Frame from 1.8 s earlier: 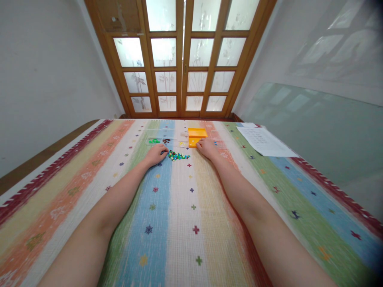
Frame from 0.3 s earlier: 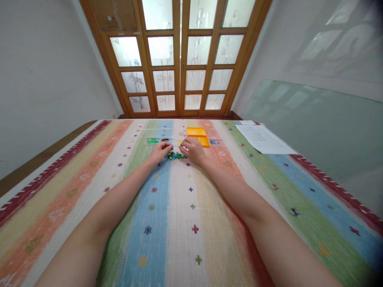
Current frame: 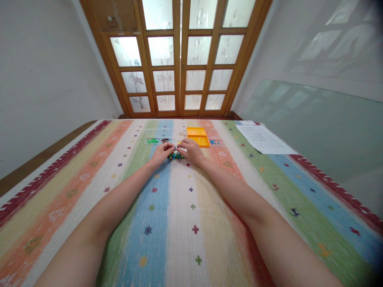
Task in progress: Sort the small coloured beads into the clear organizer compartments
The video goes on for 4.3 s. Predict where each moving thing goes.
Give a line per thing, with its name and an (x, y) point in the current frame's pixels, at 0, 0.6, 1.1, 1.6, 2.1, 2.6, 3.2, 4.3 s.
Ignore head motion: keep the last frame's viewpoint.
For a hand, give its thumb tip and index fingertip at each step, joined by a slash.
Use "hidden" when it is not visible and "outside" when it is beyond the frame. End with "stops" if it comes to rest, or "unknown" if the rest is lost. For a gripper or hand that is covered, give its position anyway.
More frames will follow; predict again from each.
left hand: (176, 148)/(174, 149) (167, 150)/(169, 150) (167, 152)/(172, 152) (165, 152)/(167, 152) (165, 152)/(167, 152) (160, 145)/(162, 144) (160, 146)/(164, 139) (159, 160)/(162, 159)
right hand: (177, 149)/(177, 150) (212, 133)/(211, 136) (219, 138)/(220, 140) (217, 135)/(217, 137) (198, 138)/(198, 139) (196, 139)/(195, 141) stops

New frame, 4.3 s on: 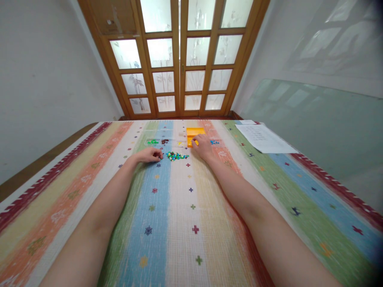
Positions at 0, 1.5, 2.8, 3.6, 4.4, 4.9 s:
left hand: (160, 161)/(162, 160) (160, 157)/(163, 156) (164, 157)/(166, 157) (163, 146)/(164, 139) (167, 154)/(171, 154) (169, 156)/(170, 155)

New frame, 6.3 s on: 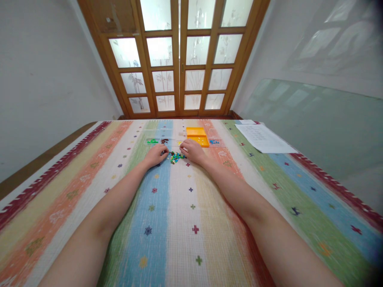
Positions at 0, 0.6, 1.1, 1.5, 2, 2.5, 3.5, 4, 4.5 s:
left hand: (168, 154)/(169, 155) (166, 154)/(167, 155) (167, 154)/(168, 155) (167, 154)/(168, 155) (170, 155)/(174, 154) (173, 157)/(178, 154) (186, 171)/(190, 159) (180, 162)/(180, 151) (179, 163)/(180, 152)
right hand: (180, 149)/(180, 150) (174, 159)/(172, 159) (172, 158)/(173, 158) (175, 152)/(174, 153) (184, 144)/(182, 145) (187, 143)/(184, 141) (189, 141)/(185, 141) (186, 141)/(183, 143) (187, 164)/(185, 157)

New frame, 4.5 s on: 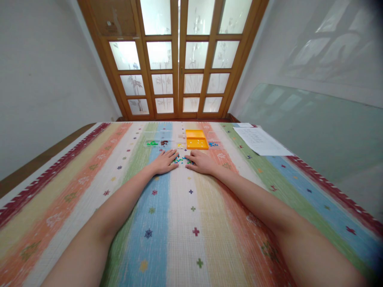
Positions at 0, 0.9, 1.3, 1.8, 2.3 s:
left hand: (178, 165)/(179, 154) (172, 157)/(174, 153) (170, 154)/(172, 154) (173, 153)/(174, 153) (180, 165)/(185, 160)
right hand: (186, 167)/(185, 159) (189, 156)/(187, 157) (188, 157)/(187, 156) (187, 157)/(185, 157) (190, 152)/(189, 152)

